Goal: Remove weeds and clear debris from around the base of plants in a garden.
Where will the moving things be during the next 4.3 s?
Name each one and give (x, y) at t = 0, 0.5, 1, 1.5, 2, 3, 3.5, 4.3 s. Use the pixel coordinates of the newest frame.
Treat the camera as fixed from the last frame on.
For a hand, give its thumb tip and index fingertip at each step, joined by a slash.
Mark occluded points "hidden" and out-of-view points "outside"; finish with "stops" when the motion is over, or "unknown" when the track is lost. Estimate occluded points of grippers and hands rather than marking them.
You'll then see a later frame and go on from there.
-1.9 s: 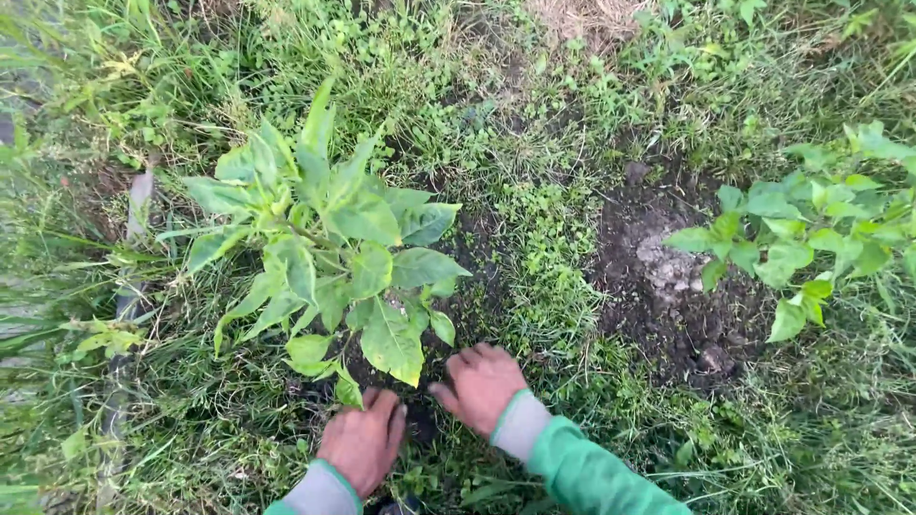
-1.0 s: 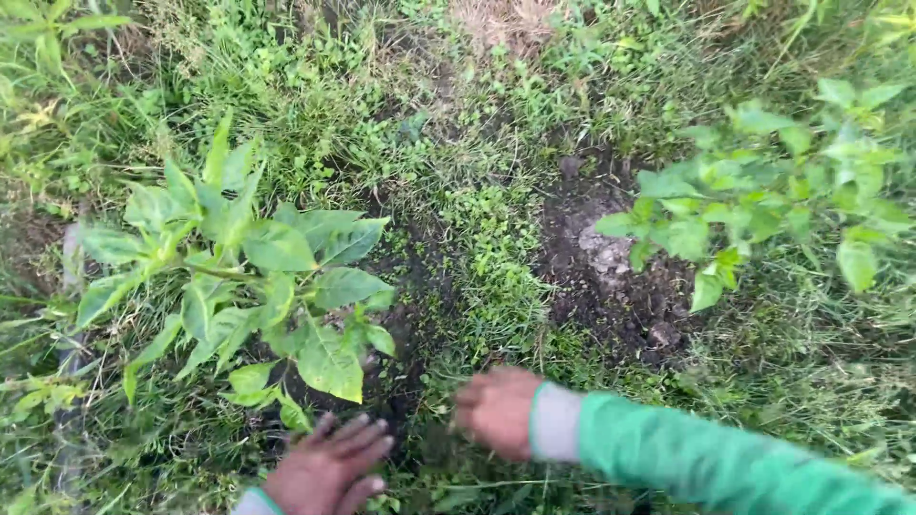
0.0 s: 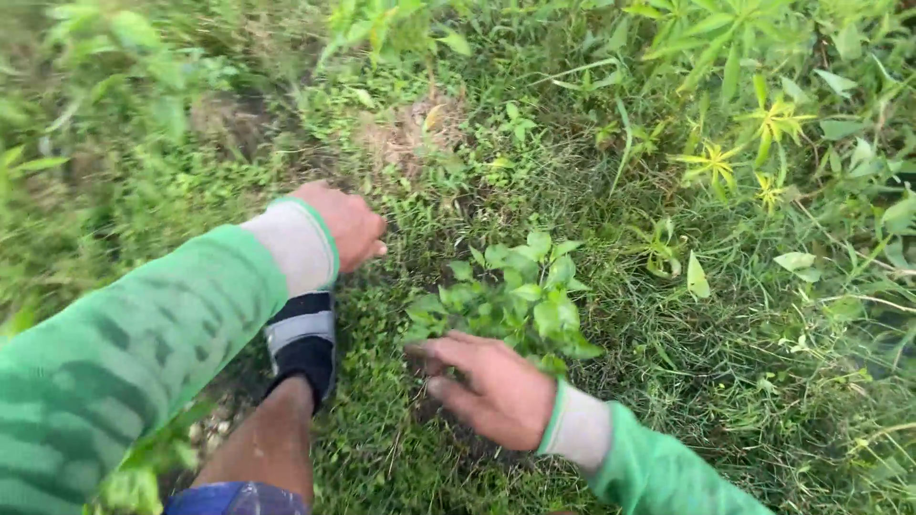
small tuft of green weeds: hidden hidden hidden hidden hidden (300, 288) (345, 263) hidden
left hand: (383, 255)/(356, 241) (336, 227)/(334, 217) (321, 274)/(321, 265) (271, 332)/(287, 289) (178, 333)/(171, 309) (274, 331)/(260, 311) (228, 329)/(216, 324) (267, 287)/(254, 270)
right hand: (436, 387)/(407, 349) (418, 223)/(412, 214) (395, 276)/(394, 271) (317, 310)/(315, 308) (249, 323)/(245, 283) (301, 288)/(299, 281) (330, 274)/(343, 259) (316, 262)/(314, 254)

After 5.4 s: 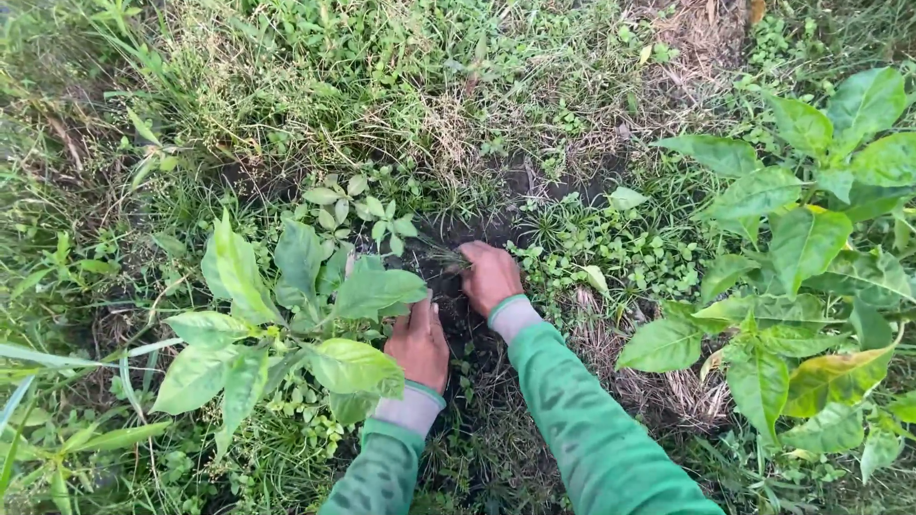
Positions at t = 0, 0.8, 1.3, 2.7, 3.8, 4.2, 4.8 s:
tuft of thin grass with muddy roots: (444, 257) (487, 378) hidden hidden hidden hidden hidden
left hand: (434, 313)/(427, 292) (373, 449)/(377, 450) (360, 418)/(347, 398) (463, 465)/(458, 453) (373, 385)/(360, 351) (340, 384)/(319, 364) (319, 380)/(317, 364)
right hand: (470, 272)/(458, 263) (452, 401)/(443, 403) (395, 396)/(399, 364) (462, 381)/(484, 342) outside/(408, 501) (381, 372)/(365, 347) (384, 366)/(375, 332)

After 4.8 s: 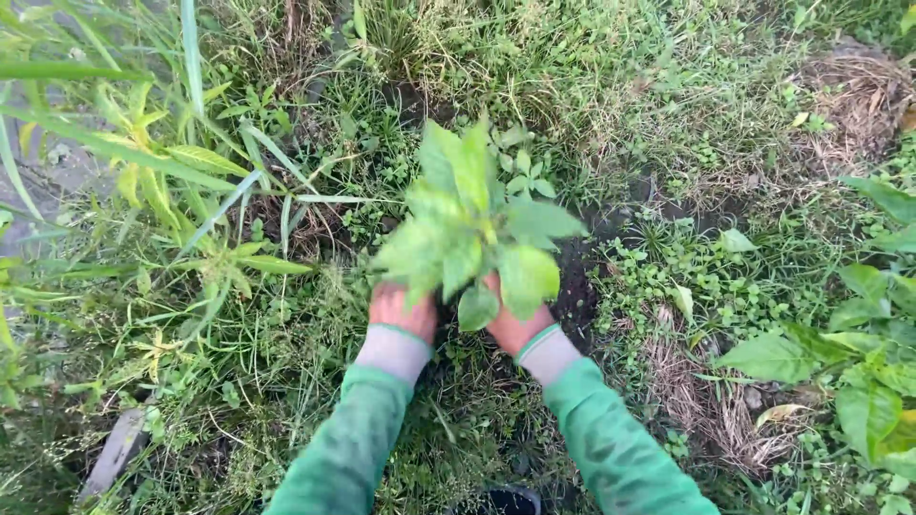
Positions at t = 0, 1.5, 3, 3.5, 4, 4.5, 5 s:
handful of grass and small leafy weeds: hidden (363, 273) hidden (364, 290) (370, 311) (362, 364) hidden
left hand: (418, 294)/(421, 279) (343, 279)/(309, 253) (393, 284)/(373, 252) (368, 315)/(366, 310) (368, 331)/(351, 314) (355, 421)/(359, 389) (419, 338)/(414, 337)
right hand: (476, 307)/(482, 274) (408, 244)/(411, 236) (396, 354)/(384, 338) (404, 310)/(390, 283) (404, 306)/(378, 290) (407, 412)/(387, 392) (442, 332)/(425, 319)

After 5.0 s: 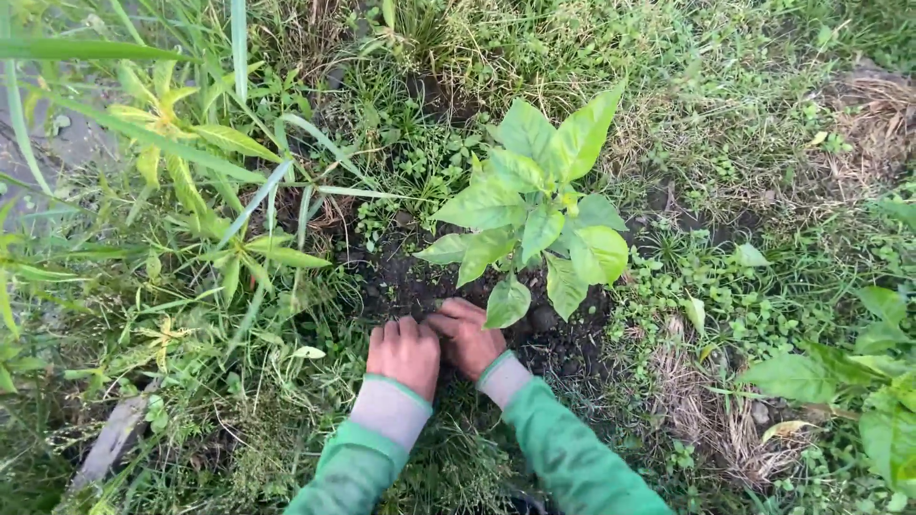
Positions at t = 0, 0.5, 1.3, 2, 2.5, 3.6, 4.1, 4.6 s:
young pepper plant with broad light-green leaves: (541, 207) (541, 207) (541, 207) (541, 207) (654, 194) (661, 188) (662, 185) (672, 199)
leafy weed clump with grass: hidden hidden hidden hidden (445, 191) (473, 162) (488, 159) (442, 141)
left hand: (421, 344)/(416, 343) (425, 331)/(397, 298) (382, 359)/(376, 351) (460, 243)/(417, 198) (431, 226)/(419, 217) (458, 225)/(441, 190) (471, 204)/(447, 173) (439, 187)/(430, 163)
right hand: (444, 339)/(428, 325) (457, 316)/(458, 293) (495, 374)/(486, 359) (478, 333)/(477, 301) (557, 256)/(550, 226) (555, 257)/(543, 233) (553, 253)/(541, 231) (567, 251)/(557, 231)

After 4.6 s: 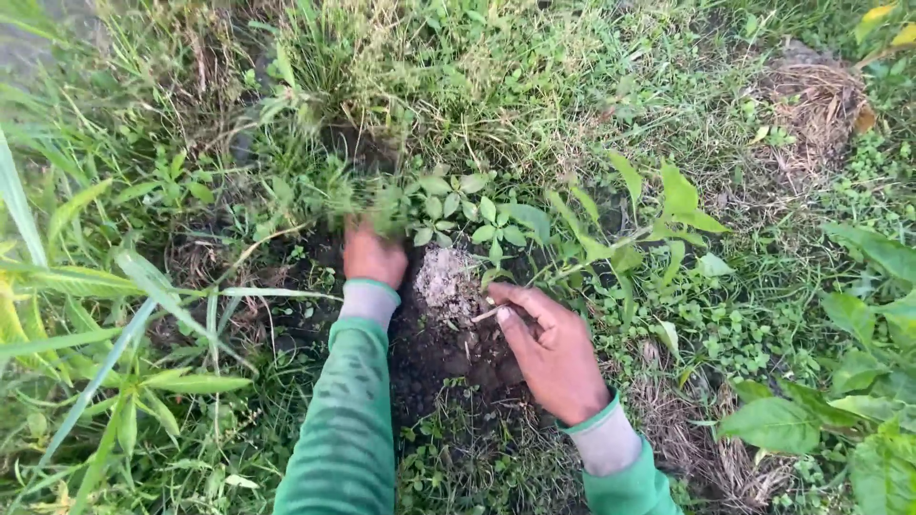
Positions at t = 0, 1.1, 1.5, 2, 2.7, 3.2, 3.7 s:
young pepper plant with broad light-green leaves: (615, 240) (635, 234) (657, 227) (655, 221) (712, 230) (722, 244) (698, 247)
weed sprig with pale oval leaves: (452, 193) (452, 193) (441, 184) (412, 157) (325, 164) hidden hidden
leafy weed clump with grass: (358, 197) (262, 152) stops
left hand: (380, 228)/(368, 203) (420, 221)/(370, 201) (412, 188)/(417, 190) (423, 207)/(388, 171) (348, 194)/(311, 163) (394, 195)/(389, 180) (380, 222)/(387, 212)
right hand: (502, 312)/(491, 288) (507, 309)/(494, 287) (508, 322)/(495, 298) (511, 322)/(498, 298) (514, 325)/(502, 297) (520, 325)/(509, 298) (514, 331)/(499, 304)

